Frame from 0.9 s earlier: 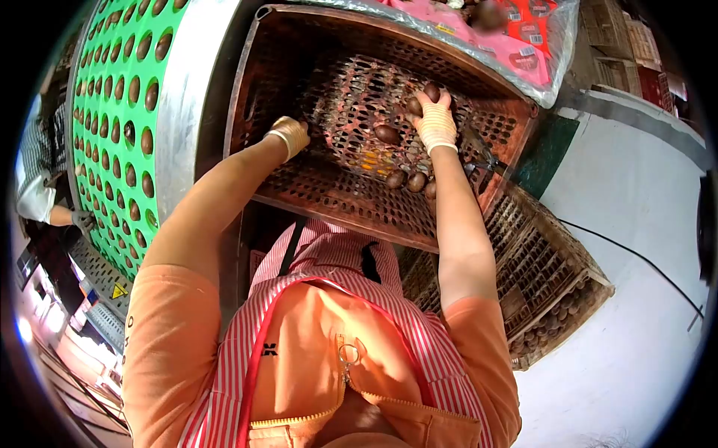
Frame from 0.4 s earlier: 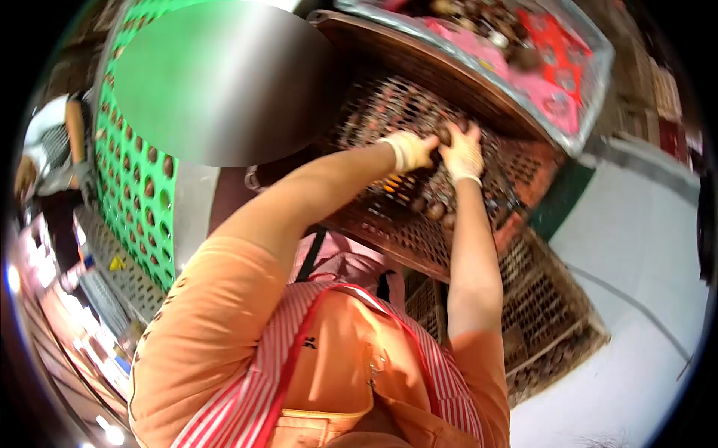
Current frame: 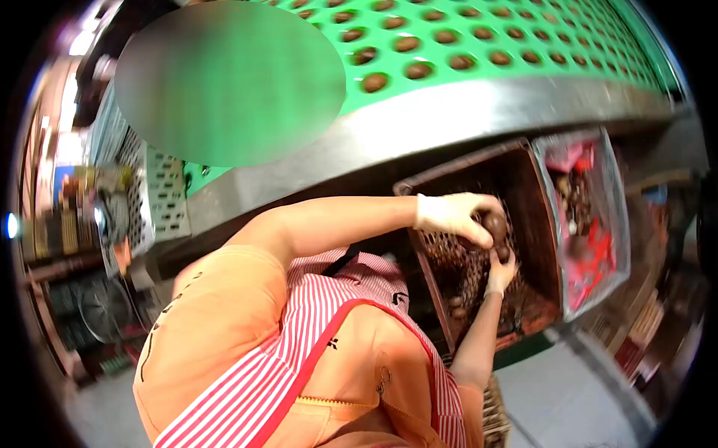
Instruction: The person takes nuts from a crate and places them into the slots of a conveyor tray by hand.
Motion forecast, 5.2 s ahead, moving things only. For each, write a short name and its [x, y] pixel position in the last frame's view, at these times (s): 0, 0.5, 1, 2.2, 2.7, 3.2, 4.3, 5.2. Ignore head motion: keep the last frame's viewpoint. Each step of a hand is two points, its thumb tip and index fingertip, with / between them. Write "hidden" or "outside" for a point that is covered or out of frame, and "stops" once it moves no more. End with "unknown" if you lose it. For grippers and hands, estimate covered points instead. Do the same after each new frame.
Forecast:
handful of brown nuts: [501, 253] [361, 113] [253, 106] [298, 114] [270, 128] [255, 134] hidden hidden
brown oval nut: [494, 225] [213, 159] [208, 164] [200, 171] [195, 146] hidden hidden hidden
handful of brown nuts: [458, 307] [458, 307] [458, 307] [458, 307] [458, 307] [458, 307] [458, 307] [452, 291]
left hand: [482, 247]/[495, 226] [215, 172]/[214, 154] [205, 166]/[200, 159] [200, 171]/[198, 167] [194, 147]/[198, 143] [200, 149]/[198, 143] [204, 121]/[200, 115] [455, 276]/[471, 278]
right hand: [494, 250]/[508, 246] [341, 130]/[360, 101] [263, 129]/[252, 124] [298, 115]/[296, 106] [260, 119]/[275, 107] [249, 129]/[259, 118] [424, 214]/[427, 204] [448, 296]/[459, 295]

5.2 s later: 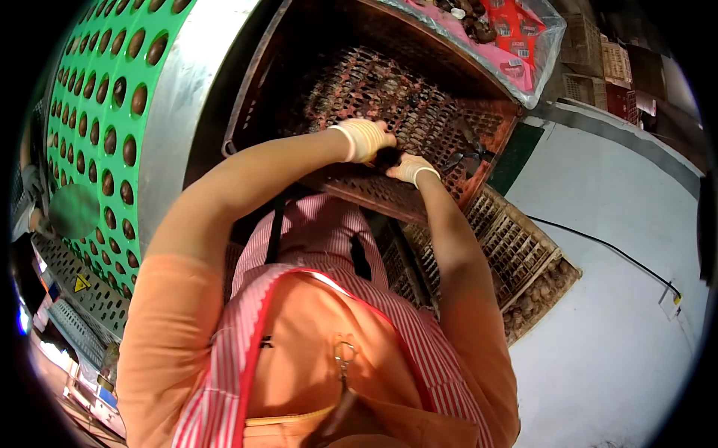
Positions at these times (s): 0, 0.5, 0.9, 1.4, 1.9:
handful of brown nuts: [389, 166] [401, 153] [148, 261] [100, 331] [83, 318]
dark brown oval nut: [386, 155] [396, 103] [160, 175] hidden hidden
left hand: [369, 158]/[389, 144] [403, 122]/[395, 104] [168, 195]/[172, 147] [141, 299]/[135, 295] [99, 269]/[96, 266]
right hand: [390, 173]/[403, 161] [398, 137]/[399, 129] [177, 171]/[183, 152] [94, 265]/[106, 256] [87, 273]/[97, 252]

